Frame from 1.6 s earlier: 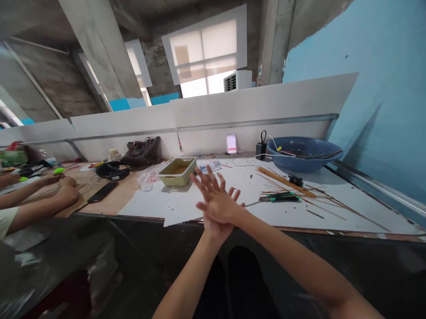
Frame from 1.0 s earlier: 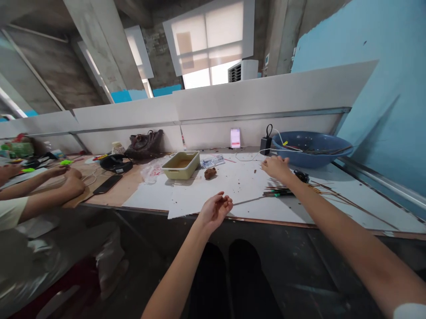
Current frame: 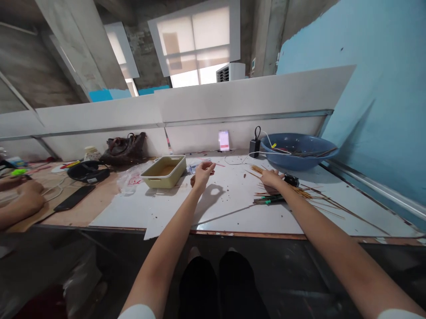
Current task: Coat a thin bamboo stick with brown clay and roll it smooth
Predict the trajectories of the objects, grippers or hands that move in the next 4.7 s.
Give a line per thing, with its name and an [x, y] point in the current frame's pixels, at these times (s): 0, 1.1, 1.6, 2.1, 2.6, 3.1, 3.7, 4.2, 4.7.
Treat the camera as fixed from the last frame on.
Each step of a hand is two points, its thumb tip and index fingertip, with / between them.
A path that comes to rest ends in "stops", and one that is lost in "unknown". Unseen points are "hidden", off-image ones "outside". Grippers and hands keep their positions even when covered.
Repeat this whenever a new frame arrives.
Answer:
small strip of brown clay: [209, 167] [210, 170] [212, 171] [212, 171] [213, 173] [213, 172] [213, 169] [219, 173] [217, 174]
left hand: [217, 162]/[211, 164] [213, 165]/[211, 166] [216, 168]/[214, 169] [216, 169]/[214, 170] [216, 168]/[214, 170] [217, 168]/[215, 171] [215, 168]/[215, 164] [224, 174]/[224, 172] [222, 172]/[221, 172]
right hand: [259, 178]/[260, 173] [238, 169]/[235, 170] [238, 170]/[234, 172] [236, 172]/[233, 173] [235, 173]/[231, 174] [229, 176]/[226, 173] [234, 172]/[231, 174] [229, 175]/[225, 176] [230, 177]/[227, 177]

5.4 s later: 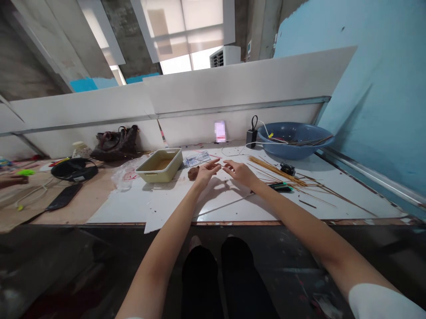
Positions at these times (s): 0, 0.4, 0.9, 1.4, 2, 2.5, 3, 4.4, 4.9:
left hand: [222, 166]/[220, 161] [222, 166]/[220, 164] [222, 166]/[220, 167] [221, 166]/[221, 167] [221, 165]/[219, 169] [221, 166]/[219, 170] [220, 165]/[217, 172] stops

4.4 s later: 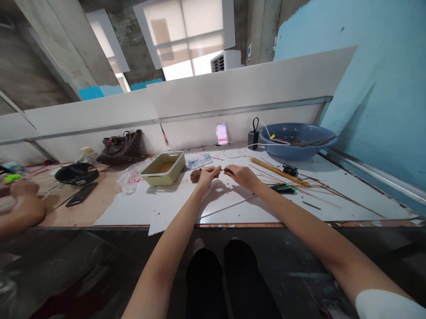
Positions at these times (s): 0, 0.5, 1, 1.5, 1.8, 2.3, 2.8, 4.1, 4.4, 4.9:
thin bamboo stick: [223, 169] [223, 170] [214, 160] [211, 167] [219, 181] [222, 187] [217, 187] [222, 180] [227, 188] [222, 181]
small strip of brown clay: [219, 169] [219, 170] [213, 161] hidden hidden hidden hidden [215, 181] hidden hidden
left hand: [222, 166]/[218, 174] [222, 166]/[218, 175] [203, 153]/[221, 154] [215, 157]/[228, 149] [197, 167]/[207, 155] [202, 175]/[212, 164] [200, 177]/[209, 167] [208, 175]/[210, 171] [206, 176]/[209, 173] [203, 176]/[207, 175]
right hand: [225, 174]/[224, 173] [225, 173]/[224, 173] [223, 164]/[216, 156] [209, 156]/[215, 147] [198, 175]/[207, 162] [201, 182]/[208, 170] unknown

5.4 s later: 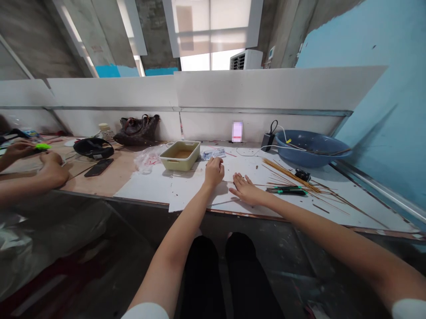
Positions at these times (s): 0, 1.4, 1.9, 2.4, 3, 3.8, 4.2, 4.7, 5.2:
thin bamboo stick: [240, 183] [230, 170] stops
left hand: [220, 165]/[224, 165] [228, 171]/[230, 171] [229, 170]/[231, 172] [230, 172]/[231, 171] [230, 172]/[232, 170] [230, 175]/[232, 173] stops
right hand: [229, 190]/[231, 177] [230, 171]/[228, 169] [231, 172]/[228, 170] [233, 172]/[229, 172] [233, 174]/[229, 172] stops

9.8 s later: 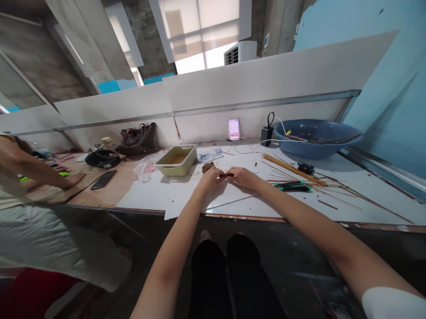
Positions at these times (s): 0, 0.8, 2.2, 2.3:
thin bamboo stick: [226, 176] [227, 178] [235, 182] [237, 184]
small strip of brown clay: [224, 176] [226, 178] [222, 183] [222, 185]
left hand: [226, 178]/[227, 178] [226, 180]/[227, 181] [206, 169]/[212, 169] [206, 168]/[212, 170]
right hand: [228, 178]/[224, 177] [226, 180]/[226, 180] [214, 193]/[220, 178] [215, 197]/[221, 181]

